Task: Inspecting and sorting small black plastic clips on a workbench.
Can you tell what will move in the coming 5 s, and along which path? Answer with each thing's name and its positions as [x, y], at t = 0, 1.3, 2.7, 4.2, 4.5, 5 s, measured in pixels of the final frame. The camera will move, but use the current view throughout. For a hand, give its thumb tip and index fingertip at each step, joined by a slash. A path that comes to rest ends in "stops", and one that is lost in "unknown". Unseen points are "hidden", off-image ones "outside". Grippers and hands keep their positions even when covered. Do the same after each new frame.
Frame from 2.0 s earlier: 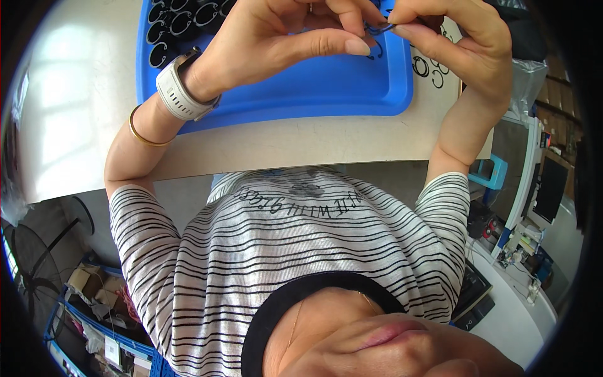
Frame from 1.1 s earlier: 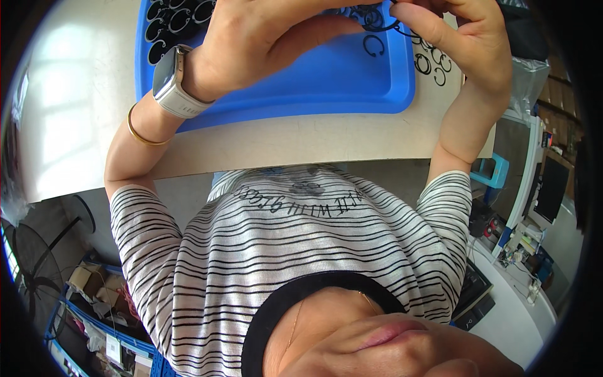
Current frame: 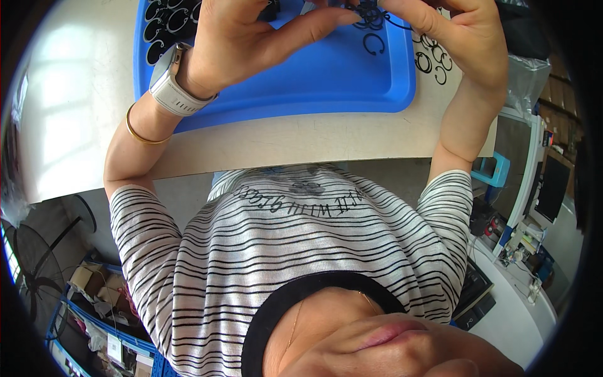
left hand: [343, 16]/outside [346, 26]/outside [327, 2]/outside [334, 13]/outside stops
right hand: [377, 9]/[385, 3] [371, 15]/[375, 9] [361, 15]/[366, 7] [367, 5]/outside [364, 4]/outside [366, 3]/outside

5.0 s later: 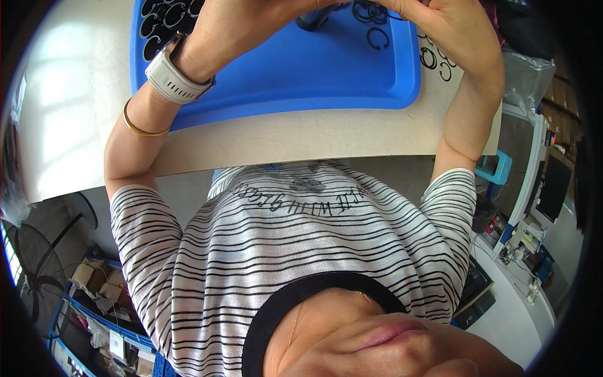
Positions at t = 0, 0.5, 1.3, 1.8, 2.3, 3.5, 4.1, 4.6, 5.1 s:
bunch of black plastic ring clips: [390, 8] [390, 8] [393, 9] [393, 8] [394, 9] [383, 9] [366, 9] [364, 4] [372, 2]
right hand: outside outside outside outside outside outside [370, 11]/outside [378, 10]/[386, 3] outside

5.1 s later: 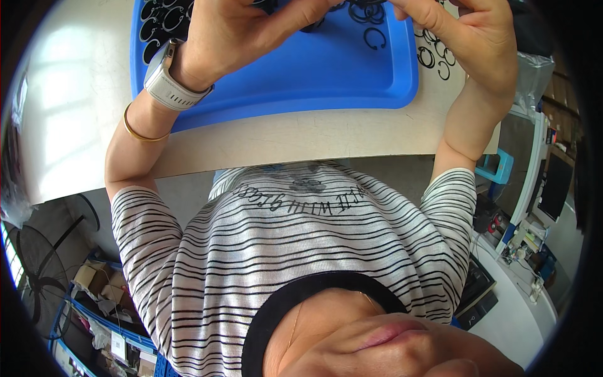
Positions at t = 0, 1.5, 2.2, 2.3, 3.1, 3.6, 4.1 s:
left hand: [334, 3]/outside [337, 19]/outside outside stops
right hand: outside [386, 5]/outside outside outside outside outside outside

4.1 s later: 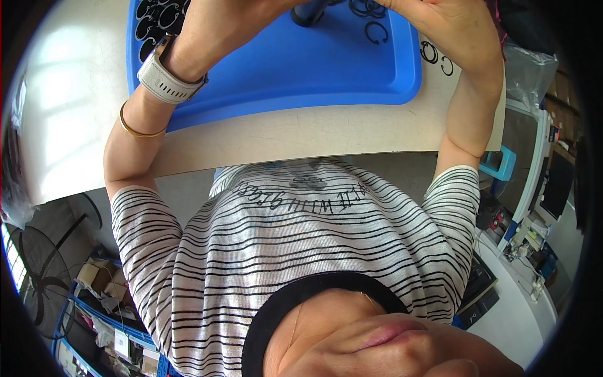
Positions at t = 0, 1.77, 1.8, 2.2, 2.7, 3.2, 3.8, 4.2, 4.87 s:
left hand: outside outside outside [327, 2]/outside [330, 2]/outside [333, 1]/outside [334, 4]/outside stops
right hand: outside outside outside outside outside [367, 8]/outside [362, 8]/outside [362, 10]/[370, 3] [351, 9]/outside

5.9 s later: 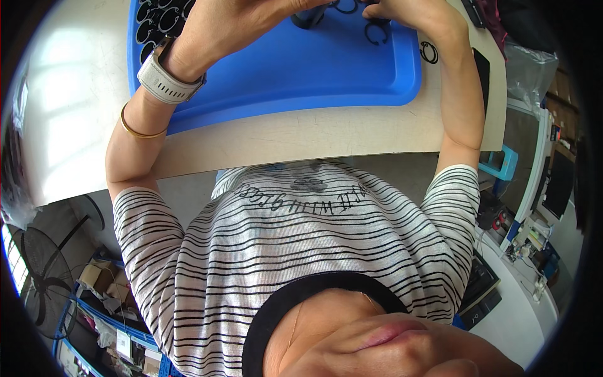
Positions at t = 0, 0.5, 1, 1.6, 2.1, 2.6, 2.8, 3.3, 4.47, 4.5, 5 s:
cluster of black plastic ring clips: [376, 18] [375, 20] [376, 22] [376, 29] [378, 36] [377, 40] [377, 42] [374, 38] [360, 23] stops
right hand: [371, 13]/[378, 4] [370, 13]/[374, 0] [369, 14]/outside [365, 19]/[376, 8] [369, 29]/[373, 14] [373, 41]/[378, 24] [373, 40]/[376, 26] [367, 30]/[373, 20] [357, 14]/[361, 5] [357, 14]/[361, 5] [353, 11]/[358, 1]

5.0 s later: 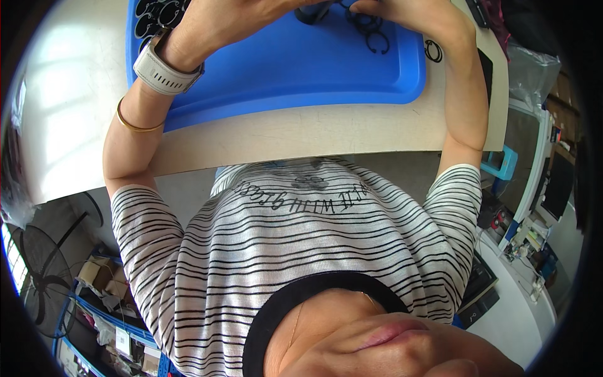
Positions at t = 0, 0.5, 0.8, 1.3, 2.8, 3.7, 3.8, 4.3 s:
left hand: [337, 3]/outside [338, 5]/outside [337, 4]/outside [334, 4]/outside [343, 27]/outside [343, 28]/outside [339, 25]/outside [337, 23]/outside
right hand: [357, 8]/outside [359, 14]/[365, 2] [360, 19]/[366, 7] [368, 29]/[365, 7] [369, 29]/[361, 8] [365, 13]/outside [367, 12]/outside [368, 15]/outside

